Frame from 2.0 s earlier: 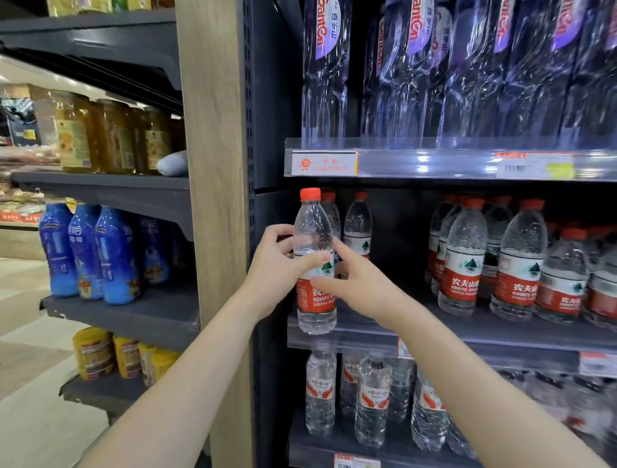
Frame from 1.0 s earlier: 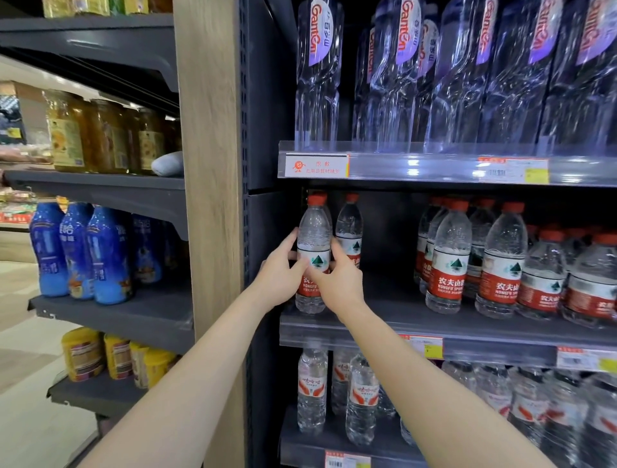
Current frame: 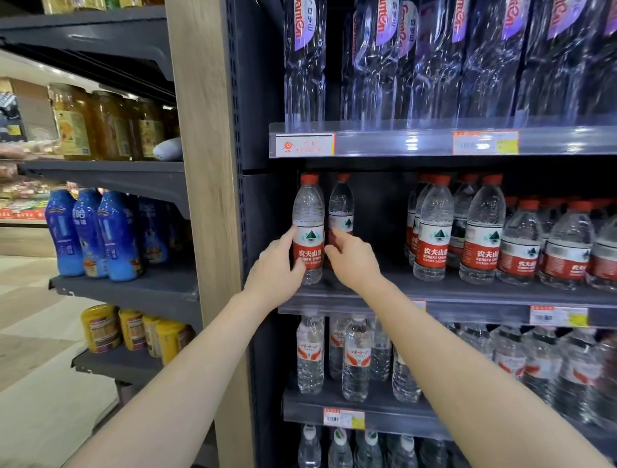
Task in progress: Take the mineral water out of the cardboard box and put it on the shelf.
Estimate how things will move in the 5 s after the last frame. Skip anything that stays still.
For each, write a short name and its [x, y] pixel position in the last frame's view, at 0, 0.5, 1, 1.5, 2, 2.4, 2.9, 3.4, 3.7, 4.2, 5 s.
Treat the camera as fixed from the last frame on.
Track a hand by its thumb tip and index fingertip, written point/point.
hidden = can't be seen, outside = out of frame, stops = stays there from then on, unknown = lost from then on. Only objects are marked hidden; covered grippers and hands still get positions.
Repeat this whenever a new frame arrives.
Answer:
left hand: [305, 258]/[299, 223] [341, 282]/[332, 256] [458, 162]/[427, 155] outside unknown
right hand: [325, 246]/[327, 231] [365, 271]/[363, 256] [528, 166]/[497, 163] unknown

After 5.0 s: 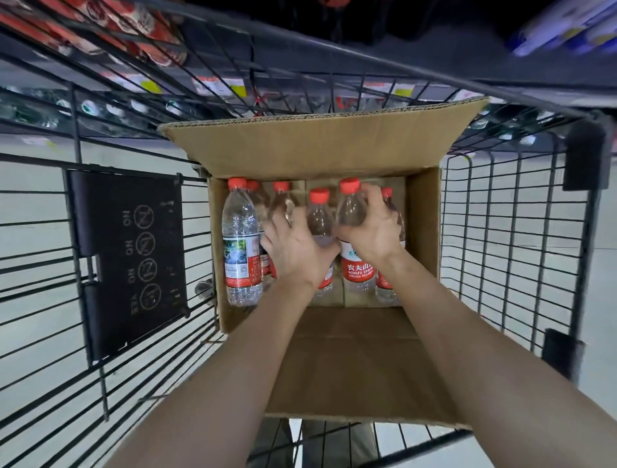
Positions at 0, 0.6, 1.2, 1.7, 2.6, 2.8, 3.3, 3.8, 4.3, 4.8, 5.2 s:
red-capped mineral water bottle: [355, 236] [356, 251] hidden hidden hidden hidden hidden hidden hidden hidden outside
red-capped mineral water bottle: [321, 241] [288, 237] hidden hidden hidden hidden hidden hidden hidden hidden outside
left hand: [337, 240]/[305, 212] [312, 253]/[280, 195] unknown
right hand: [335, 228]/[354, 190] [332, 256]/[358, 212] unknown

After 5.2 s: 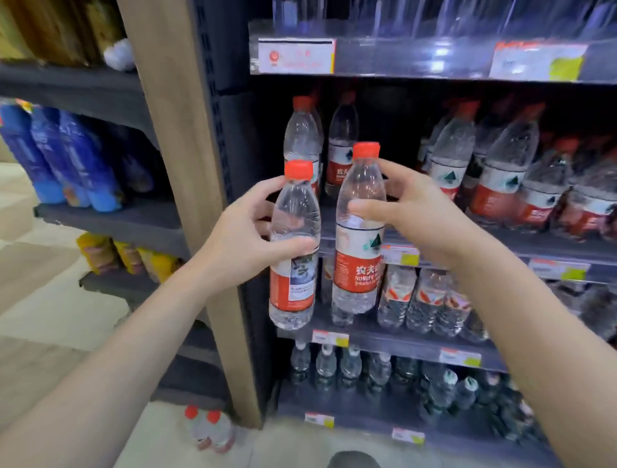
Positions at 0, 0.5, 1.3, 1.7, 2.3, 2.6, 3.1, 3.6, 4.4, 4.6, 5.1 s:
red-capped mineral water bottle: [360, 230] [353, 184] [349, 169] [343, 163] [342, 157] [343, 158] [343, 158] hidden hidden hidden hidden
red-capped mineral water bottle: [294, 247] [302, 255] [306, 266] [308, 267] [306, 265] [310, 256] [339, 209] [346, 175] [342, 169] stops
left hand: [312, 244]/[299, 179] [319, 245]/[311, 182] [321, 254]/[311, 197] [322, 256]/[311, 199] [318, 256]/[307, 199] [322, 246]/[316, 191] [358, 195]/[333, 132] [341, 205]/[329, 151] [327, 202]/[319, 171] [324, 205]/[319, 176] [323, 215]/[318, 188]
right hand: [351, 209]/[347, 177] [345, 162]/[347, 139] [338, 177]/[358, 117] [335, 169]/[360, 116] [331, 165]/[356, 114] [336, 173]/[377, 138] [335, 223]/[340, 169] [333, 190]/[346, 143] [327, 181]/[362, 133] stops

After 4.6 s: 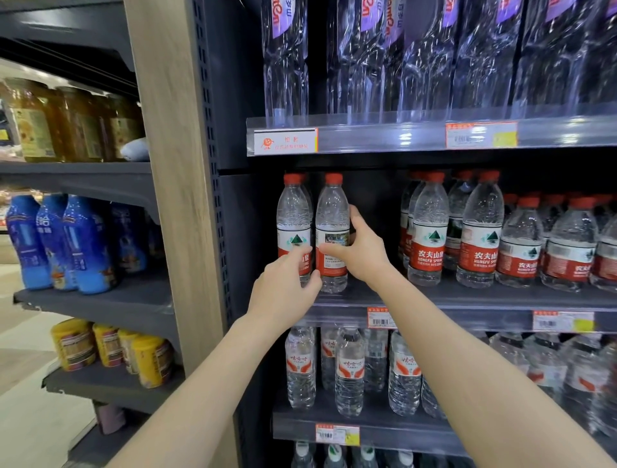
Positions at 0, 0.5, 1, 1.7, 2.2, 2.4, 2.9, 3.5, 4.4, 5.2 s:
left hand: [318, 266]/[311, 240] [317, 276]/[311, 251] [317, 284]/[314, 257] [336, 300]/[328, 272] outside unknown
right hand: [321, 245]/[344, 203] [319, 245]/[347, 203] [336, 263]/[355, 244] [399, 286]/[397, 277] outside unknown

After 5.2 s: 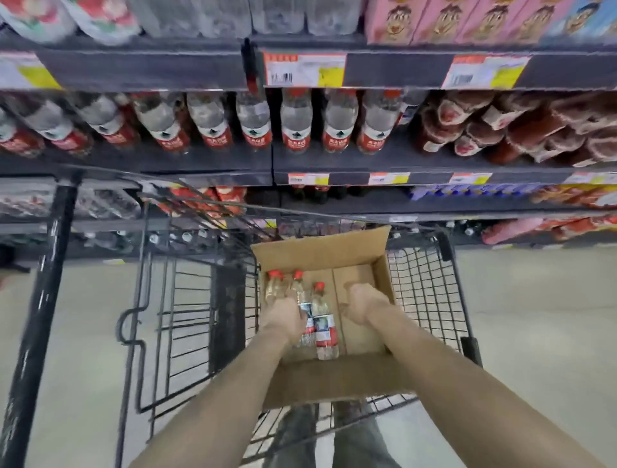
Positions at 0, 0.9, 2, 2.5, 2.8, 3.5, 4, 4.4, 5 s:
red-capped mineral water bottle: [324, 322] [323, 322] [356, 279] [383, 270] [396, 309] hidden hidden hidden hidden
red-capped mineral water bottle: [302, 309] [303, 312] [320, 289] [298, 260] [247, 291] hidden hidden hidden hidden
left hand: [300, 310]/[290, 292] [302, 298]/[293, 289] [335, 288]/[316, 265] [325, 263]/[301, 208] [291, 280]/[225, 182] unknown
right hand: [348, 306]/[349, 292] [311, 309]/[331, 300] [347, 280]/[358, 260] [366, 271]/[383, 225] [346, 283]/[391, 180] unknown

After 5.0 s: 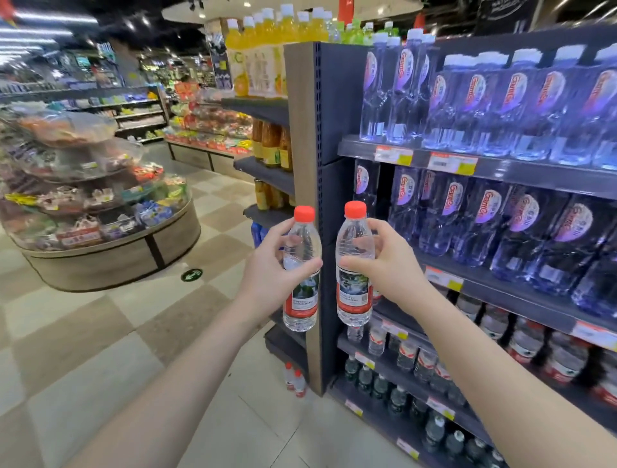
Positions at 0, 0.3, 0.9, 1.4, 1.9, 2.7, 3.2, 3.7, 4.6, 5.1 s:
red-capped mineral water bottle: [355, 264] [287, 223] [309, 299] [319, 362] [344, 327] [365, 306] [372, 298] [376, 292] [351, 321] [351, 321]
red-capped mineral water bottle: [302, 269] [295, 245] [327, 290] [340, 326] [350, 315] [351, 316] [353, 320] [352, 322] [361, 320] [374, 308]
left hand: [320, 262]/[302, 220] [313, 241]/[299, 200] [336, 288]/[332, 258] [348, 322]/[344, 298] [358, 312]/[355, 287] [359, 313]/[358, 290] [361, 318]/[359, 291] [360, 321]/[359, 297] [368, 314]/[365, 297] [378, 306]/[376, 281]
right hand: [340, 258]/[355, 224] [326, 243]/[345, 213] [356, 300]/[361, 280] [368, 314]/[370, 302] [385, 285]/[391, 279] [391, 277]/[414, 258] [396, 271]/[417, 252] [398, 266]/[418, 247] [387, 294]/[386, 287] [369, 310]/[380, 286]

